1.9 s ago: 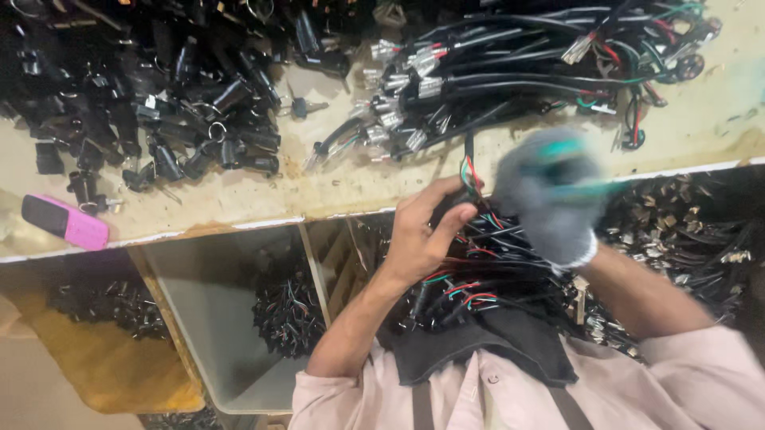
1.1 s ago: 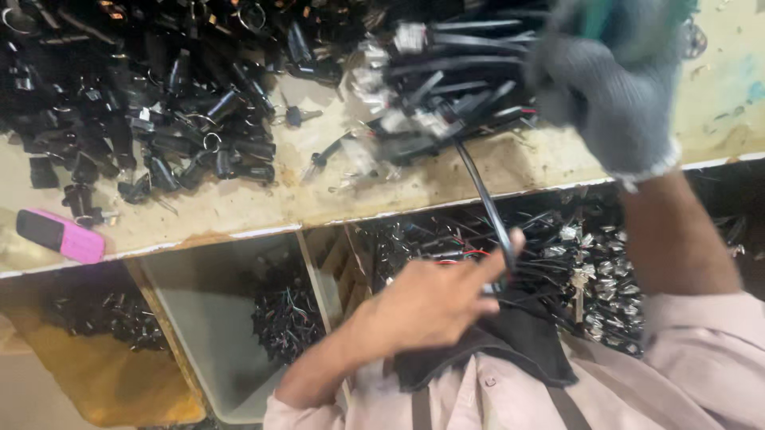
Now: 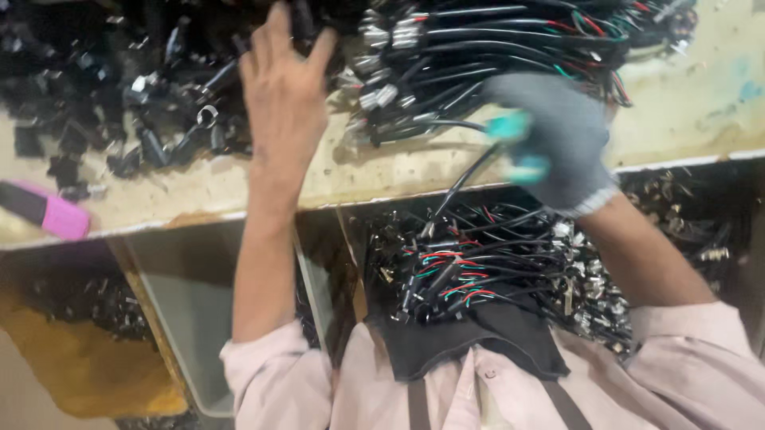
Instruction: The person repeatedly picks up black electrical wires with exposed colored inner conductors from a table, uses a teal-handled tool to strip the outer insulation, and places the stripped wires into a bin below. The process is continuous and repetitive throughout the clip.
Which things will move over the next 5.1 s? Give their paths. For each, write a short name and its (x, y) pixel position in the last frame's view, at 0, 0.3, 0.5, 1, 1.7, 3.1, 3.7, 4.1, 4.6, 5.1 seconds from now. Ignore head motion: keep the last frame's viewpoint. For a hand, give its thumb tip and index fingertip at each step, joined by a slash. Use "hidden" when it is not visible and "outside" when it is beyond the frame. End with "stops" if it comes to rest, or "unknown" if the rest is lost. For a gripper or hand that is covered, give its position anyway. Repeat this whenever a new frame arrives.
teal-handled pliers: (516, 146) (516, 165) (521, 172) (575, 201) (547, 116) (598, 175) (478, 312) (690, 215) (536, 124) (521, 165)
black cable with colored wires: (436, 124) (449, 135) (450, 139) (402, 176) hidden hidden hidden hidden hidden hidden
black key switch barrel: (304, 24) (319, 101) (465, 201) (461, 220) hidden hidden hidden hidden hidden hidden
black cable with colored wires: hidden hidden hidden hidden hidden (442, 116) (410, 138) (425, 152) (504, 256) hidden
black key switch barrel: hidden hidden hidden hidden hidden (444, 227) (451, 224) (459, 234) (444, 222) hidden
black cable with colored wires: hidden hidden hidden hidden hidden hidden hidden hidden (487, 82) (483, 104)
left hand: (305, 70)/(326, 27) (349, 122)/(340, 84) (454, 225)/(470, 191) (475, 231)/(474, 203) (358, 130)/(335, 105) (451, 219)/(459, 217) (460, 227)/(482, 216) (465, 240)/(477, 223) (405, 213)/(407, 193) (299, 122)/(296, 97)
right hand: (499, 120)/(498, 86) (537, 174)/(544, 156) (538, 166)/(542, 153) (500, 206)/(511, 200) (561, 121)/(568, 118) (520, 196)/(530, 191) (486, 274)/(481, 256) (584, 226)/(585, 222) (535, 121)/(555, 114) (538, 174)/(540, 146)

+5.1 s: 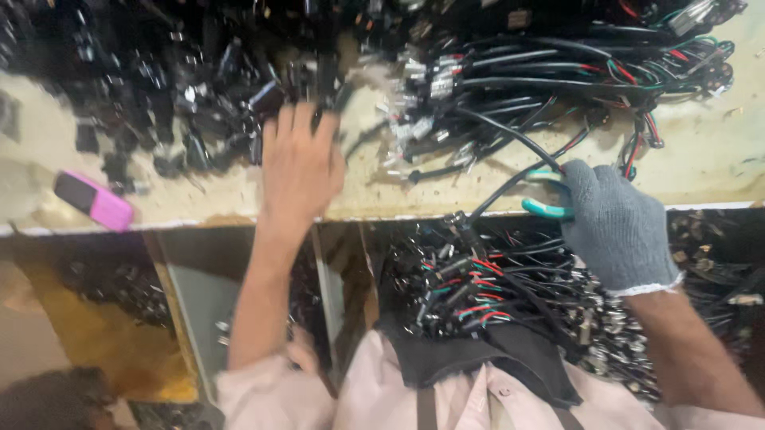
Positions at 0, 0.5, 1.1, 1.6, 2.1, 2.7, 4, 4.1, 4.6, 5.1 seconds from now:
teal-handled pliers: (547, 193) (571, 184) (565, 267) (724, 274) (672, 106) (707, 127) (621, 204) (524, 308) (739, 273) (521, 198)
black cable with colored wires: (514, 131) (526, 118) (490, 169) (495, 168) (535, 187) (556, 295) hidden hidden hidden hidden
black key switch barrel: hidden (336, 92) (475, 254) (482, 266) (453, 260) (446, 336) hidden hidden hidden hidden
black cable with colored wires: hidden hidden hidden hidden hidden hidden (503, 129) (461, 182) (469, 176) (574, 364)
black key switch barrel: hidden hidden hidden hidden hidden (346, 82) (490, 250) (493, 249) (491, 271) hidden
left hand: (334, 136)/(333, 113) (364, 136)/(346, 102) (488, 264)/(496, 241) (494, 275)/(497, 247) (456, 311)/(490, 272) (367, 95)/(339, 56) (509, 260)/(526, 230) (508, 258)/(520, 230) (520, 289)/(522, 235) (509, 346)/(487, 317)
right hand: (564, 204)/(569, 177) (563, 190)/(581, 159) (509, 268)/(508, 252) (548, 254)/(562, 245) (649, 100)/(660, 57) (694, 133)/(714, 106) (566, 216)/(573, 203) (538, 260)/(537, 245) (567, 267)/(574, 238) (514, 178)/(504, 160)

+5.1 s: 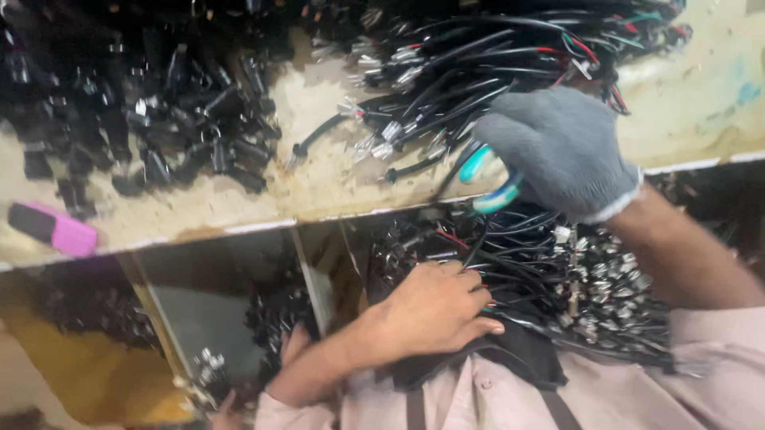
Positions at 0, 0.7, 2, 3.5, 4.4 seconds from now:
teal-handled pliers: (490, 179) (496, 180) (657, 237) (585, 155) (550, 69)
black key switch barrel: hidden (272, 152) (437, 240) hidden hidden
black cable with colored wires: hidden hidden hidden (489, 65) (527, 296)
black key switch barrel: hidden hidden hidden (434, 219) (439, 245)
left hand: (497, 328)/(473, 302) (298, 173)/(275, 143) (462, 256)/(463, 231) (446, 227)/(456, 203) (442, 281)/(476, 236)
right hand: (481, 159)/(468, 142) (525, 185)/(510, 162) (513, 238)/(519, 246) (504, 179)/(502, 164) (545, 84)/(549, 70)

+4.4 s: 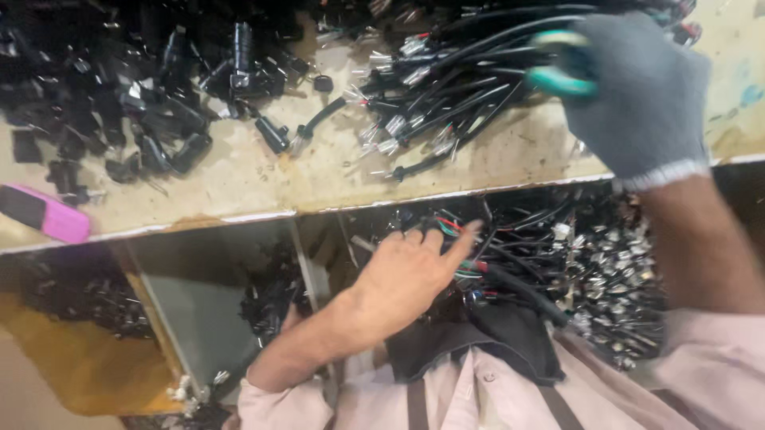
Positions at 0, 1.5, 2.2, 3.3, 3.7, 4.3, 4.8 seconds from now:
teal-handled pliers: (562, 64) (519, 140) (530, 131) (538, 198) (588, 91) (535, 129) (506, 150)
black cable with colored wires: hidden (461, 76) (489, 78) (473, 124) (456, 133) (493, 231) (522, 308)
black key switch barrel: hidden (404, 205) (441, 202) (448, 209) (447, 238) (447, 286) (447, 322)
left hand: (441, 275)/(478, 232) (417, 218)/(419, 202) (457, 213)/(462, 189) (463, 218)/(463, 189) (471, 251)/(482, 189) (525, 313)/(591, 259) (274, 72)/(279, 32)
right hand: (555, 80)/(561, 66) (536, 129)/(539, 107) (549, 146)/(565, 127) (499, 210)/(506, 199) (509, 122)/(511, 116) unknown

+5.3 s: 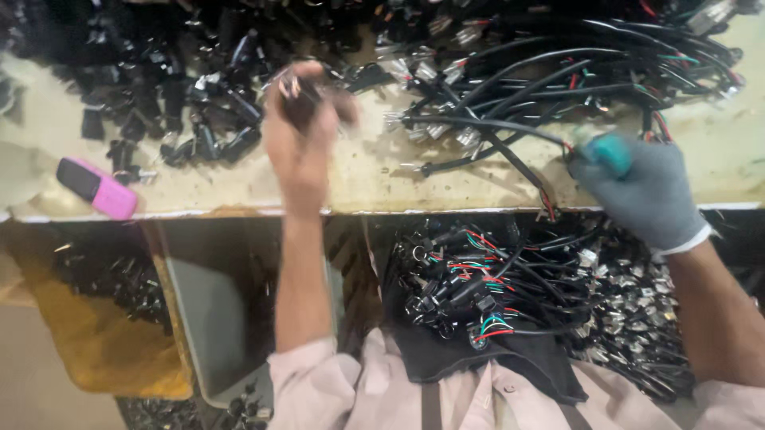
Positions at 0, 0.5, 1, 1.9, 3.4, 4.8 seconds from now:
teal-handled pliers: (604, 155) (565, 238) (663, 164) (585, 167) (606, 87) (603, 222)
black cable with colored wires: (490, 124) (430, 152) (456, 194) hidden hidden hidden
black key switch barrel: (299, 98) (480, 245) (504, 271) hidden hidden hidden
black cable with colored wires: hidden hidden hidden (496, 130) (568, 247) hidden
black key switch barrel: hidden hidden hidden (499, 243) (456, 248) hidden
left hand: (348, 108)/(334, 69) (496, 255)/(501, 220) (507, 289)/(517, 231) (502, 262)/(511, 232) (475, 308)/(509, 269) (425, 194)/(430, 165)
right hand: (572, 168)/(577, 158) (518, 257)/(515, 226) (524, 215)/(536, 185) (567, 181)/(577, 166) (592, 101)/(610, 83) (552, 206)/(560, 180)

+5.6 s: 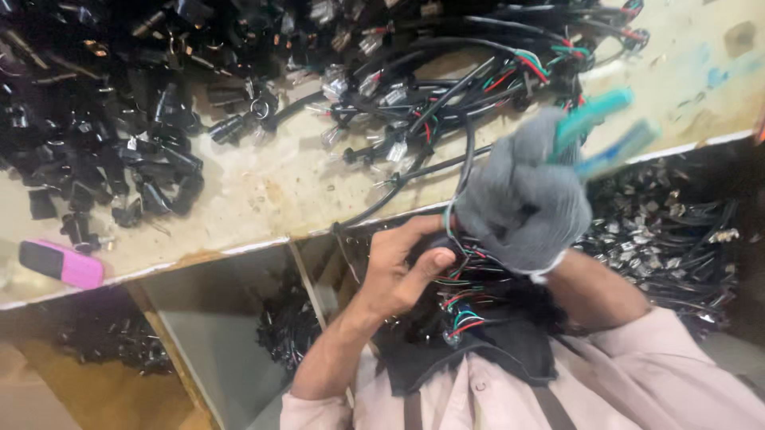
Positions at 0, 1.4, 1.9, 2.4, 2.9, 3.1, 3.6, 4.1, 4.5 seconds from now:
teal-handled pliers: (598, 135) (451, 128) (486, 172) (409, 222) (471, 151) (432, 291) (598, 196) (583, 111) (489, 157)
black cable with colored wires: (467, 155) (512, 293) (512, 293) (512, 293) (512, 293) (512, 293) (512, 293) (512, 293) hidden
black key switch barrel: (433, 248) (412, 335) (412, 335) (412, 335) (412, 335) (412, 335) hidden hidden hidden
black cable with colored wires: hidden (365, 155) (391, 148) (335, 158) (370, 150) (363, 182) (397, 187) (430, 174) hidden
black key switch barrel: hidden (235, 126) (411, 218) (360, 221) (407, 229) (408, 234) (433, 266) (467, 250) hidden
left hand: (450, 256)/(453, 218) (248, 141)/(212, 114) (413, 238)/(415, 211) (364, 227)/(369, 209) (412, 236)/(419, 210) (435, 239)/(436, 211) (453, 274)/(446, 239) (474, 270)/(466, 217) (211, 109)/(208, 65)
right hand: (497, 189)/(488, 177) (437, 131)/(407, 98) (493, 170)/(496, 156) (433, 201)/(419, 191) (452, 188)/(440, 169) (447, 261)/(439, 246) (465, 232)/(468, 219) (491, 178)/(499, 162) (510, 162)/(510, 138)

